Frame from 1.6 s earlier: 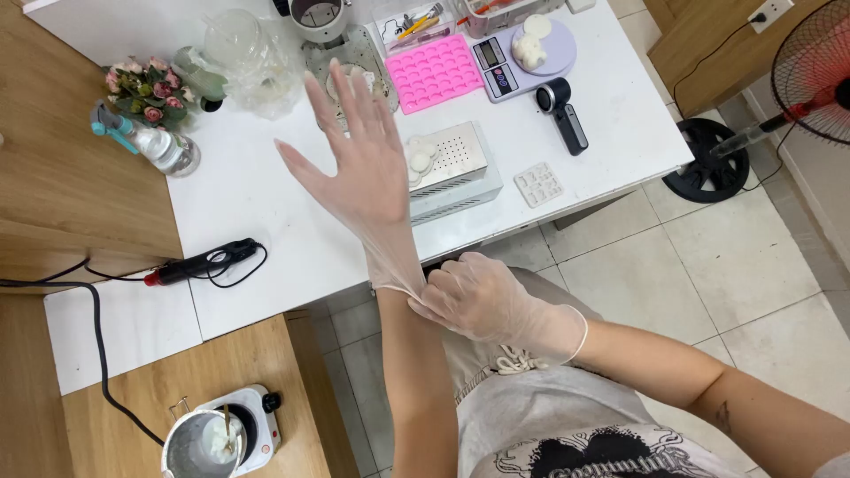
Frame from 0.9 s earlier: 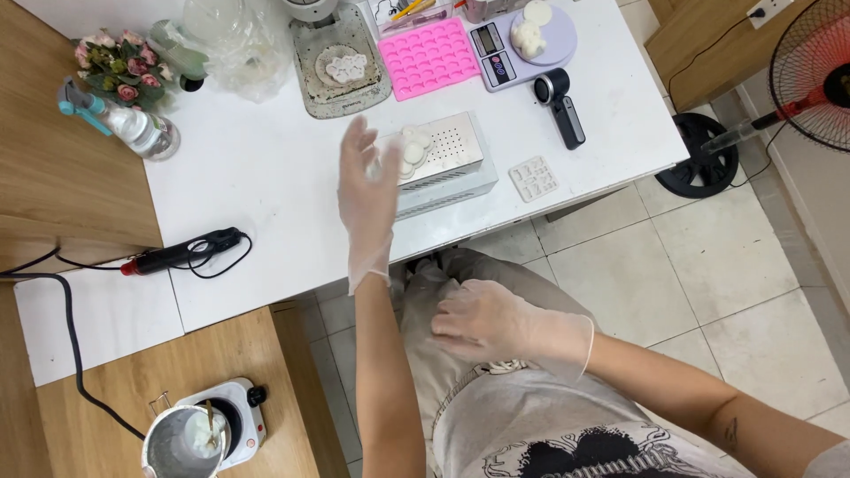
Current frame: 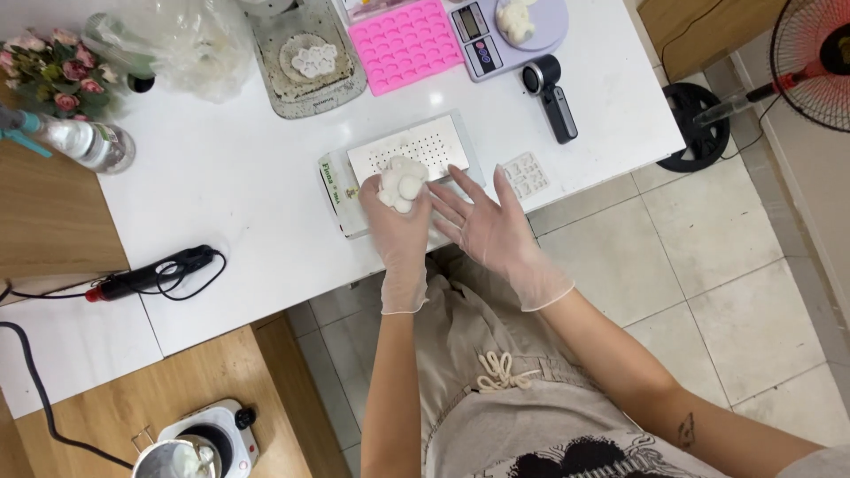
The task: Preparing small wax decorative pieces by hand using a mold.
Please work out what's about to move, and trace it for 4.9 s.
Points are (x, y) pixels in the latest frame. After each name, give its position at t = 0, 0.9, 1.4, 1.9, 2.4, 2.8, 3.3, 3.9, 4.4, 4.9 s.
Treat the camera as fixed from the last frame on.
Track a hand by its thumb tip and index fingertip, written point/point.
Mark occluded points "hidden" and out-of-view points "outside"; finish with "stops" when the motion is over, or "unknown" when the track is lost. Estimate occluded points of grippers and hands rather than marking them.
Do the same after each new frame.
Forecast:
white silicone mold: (401, 183) (472, 268) (479, 249) (473, 243) (466, 247) (467, 248) (485, 257) (484, 251) (492, 256) (504, 242)
larger oval white wax piece: (409, 187) (493, 269) (496, 249) (494, 250) (480, 245) (480, 243) (507, 264) (508, 260) (515, 258) (513, 239)
left hand: (426, 187)/(374, 173) (446, 280)/(460, 275) (452, 255)/(465, 257) (490, 258)/(482, 275) (466, 264)/(469, 249) (469, 268)/(471, 258) (486, 263)/(481, 230) (487, 258)/(490, 248) (487, 247)/(482, 231) (509, 249)/(499, 252)
right hand: (501, 163)/(449, 165) (501, 233)/(477, 220) (510, 229)/(487, 228) (510, 228)/(488, 233) (476, 272)/(498, 252) (484, 272)/(498, 254) (527, 239)/(508, 259) (530, 232)/(507, 243) (533, 226)/(510, 247) (533, 226)/(515, 222)

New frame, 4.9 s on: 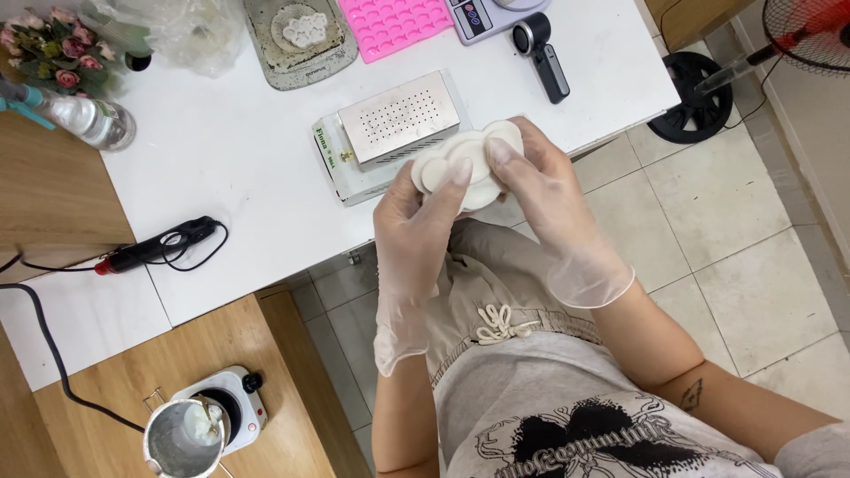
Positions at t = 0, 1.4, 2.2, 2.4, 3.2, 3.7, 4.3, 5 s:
white silicone mold: (467, 165) (447, 172) (452, 177) (454, 178) (447, 177) (452, 170) (431, 169) (438, 175)
larger oval white wax piece: (474, 158) (460, 162) (471, 166) (473, 165) (468, 161) (468, 139) (445, 141) (506, 92)
left hand: (466, 160)/(461, 171) (435, 162)/(447, 195) (457, 164)/(460, 191) (459, 166)/(459, 192) (456, 161)/(464, 192) (430, 149)/(449, 169) (419, 139)/(431, 171) (414, 157)/(429, 181)
right hand: (494, 145)/(478, 146) (458, 193)/(476, 143) (480, 188)/(474, 134) (469, 192)/(469, 132) (462, 185)/(464, 133) (476, 143)/(460, 116) (443, 166)/(442, 133) (495, 112)/(505, 90)

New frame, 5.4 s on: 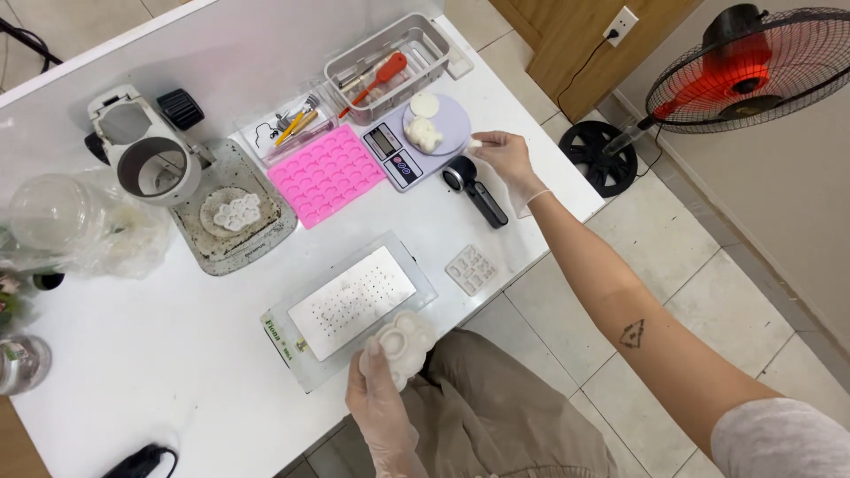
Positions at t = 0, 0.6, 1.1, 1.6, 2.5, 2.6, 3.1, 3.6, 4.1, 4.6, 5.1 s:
white silicone mold: (401, 345) (409, 331) (398, 331) (429, 407) outside outside outside outside outside outside outside
larger oval white wax piece: (474, 143) (450, 145) (454, 138) stops
small white wax piece: hidden hidden hidden hidden hidden hidden hidden hidden hidden outside (466, 454)
left hand: (369, 347)/(392, 346) (385, 334)/(398, 323) (379, 356)/(392, 337) (392, 447)/(421, 419) outside outside outside outside outside outside outside/(457, 450)
right hand: (473, 153)/(473, 140) (450, 155)/(449, 139) (516, 204)/(513, 191) (467, 359)/(423, 320) outside/(452, 419) outside/(453, 427) (479, 458)/(463, 442) (452, 463)/(460, 465) outside/(471, 472) outside/(465, 473) (465, 465)/(469, 461)

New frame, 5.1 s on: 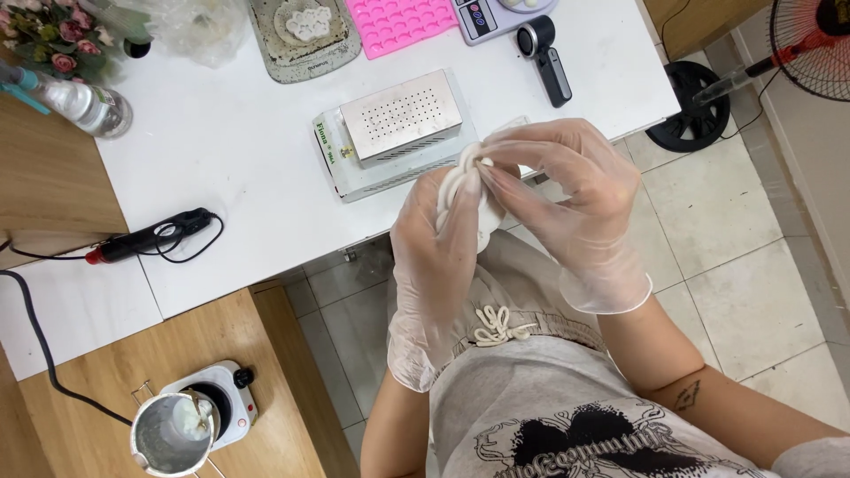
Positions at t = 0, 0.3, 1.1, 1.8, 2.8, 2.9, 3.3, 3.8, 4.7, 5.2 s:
white silicone mold: (469, 193) (461, 194) (494, 196) (509, 183) (485, 169) (481, 171) (483, 166) (451, 120) (463, 153) (430, 144)
small white wax piece: (486, 162) (464, 176) (496, 198) (497, 180) (557, 12) (554, 11) (546, 13) hidden hidden hidden
left hand: (475, 187)/(477, 171) (467, 185)/(479, 161) (504, 207)/(509, 174) (496, 193)/(508, 168) (473, 153)/(481, 158) (467, 155)/(473, 161) (470, 149)/(479, 158) (433, 113)/(441, 114) (448, 126)/(458, 136) (424, 132)/(435, 143)
right hand: (482, 176)/(489, 156) (468, 191)/(471, 171) (504, 214)/(504, 193) (504, 212)/(495, 178) (557, 14)/(556, 14) (553, 13)/(553, 11) (545, 14)/(545, 9) (570, 22)/(572, 7) (471, 117)/(459, 109) (448, 147)/(447, 109)

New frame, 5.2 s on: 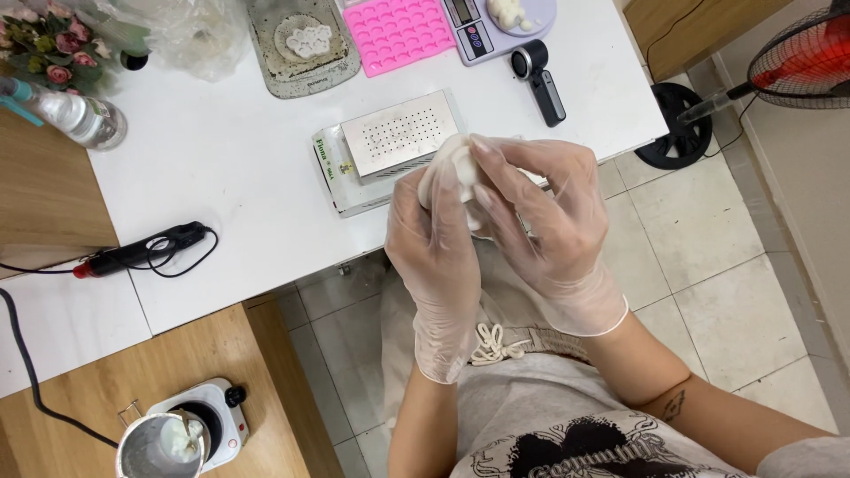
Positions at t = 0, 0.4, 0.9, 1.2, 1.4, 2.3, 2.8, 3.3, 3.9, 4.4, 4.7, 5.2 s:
white silicone mold: (457, 181) (460, 193) (471, 202) (468, 176) (478, 182) (497, 196) (492, 203) (495, 197) (477, 171) (471, 171) (452, 164) (453, 168)
left hand: (453, 170)/(461, 178) (455, 187)/(455, 181) (469, 195)/(462, 189) (426, 177)/(439, 164) (457, 167)/(461, 166) (451, 158)/(480, 169) (443, 164)/(481, 170) (441, 143)/(480, 178) (484, 168)/(459, 149) (485, 169)/(486, 169) (461, 171)/(461, 151) (470, 171)/(462, 156)
right hand: (473, 183)/(476, 149) (472, 190)/(479, 160) (494, 198)/(484, 163) (485, 176)/(473, 128) (475, 166)/(473, 156) (494, 171)/(491, 160) (492, 176)/(478, 164) (525, 152)/(480, 160) (516, 156)/(504, 159) (531, 154)/(535, 131) (481, 196)/(505, 156) (487, 199)/(512, 141)

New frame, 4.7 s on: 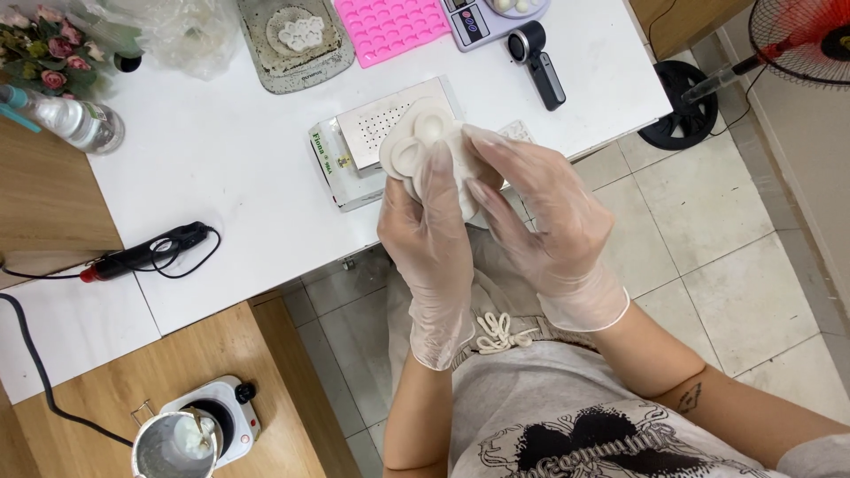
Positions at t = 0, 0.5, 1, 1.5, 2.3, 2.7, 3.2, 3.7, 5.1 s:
white silicone mold: (432, 154) (434, 158) (436, 156) (441, 155) (448, 150) (456, 148) (453, 153) (457, 156) (453, 208)
small white wax piece: hidden (469, 171) (468, 156) (473, 141) (475, 129) (547, 59) (548, 13) (539, 15) hidden
left hand: (441, 160)/(441, 140) (451, 160)/(442, 145) (454, 163)/(440, 142) (462, 149)/(445, 139) (451, 130)/(445, 142) (463, 126)/(446, 138) (456, 143)/(451, 145) (457, 147)/(448, 141) (439, 185)/(452, 209)
right hand: (465, 184)/(483, 142) (470, 187)/(490, 126) (472, 178)/(479, 133) (478, 151)/(480, 137) (469, 145)/(483, 119) (543, 64)/(554, 50) (548, 14)/(548, 9) (540, 20)/outside (464, 203)/(463, 157)

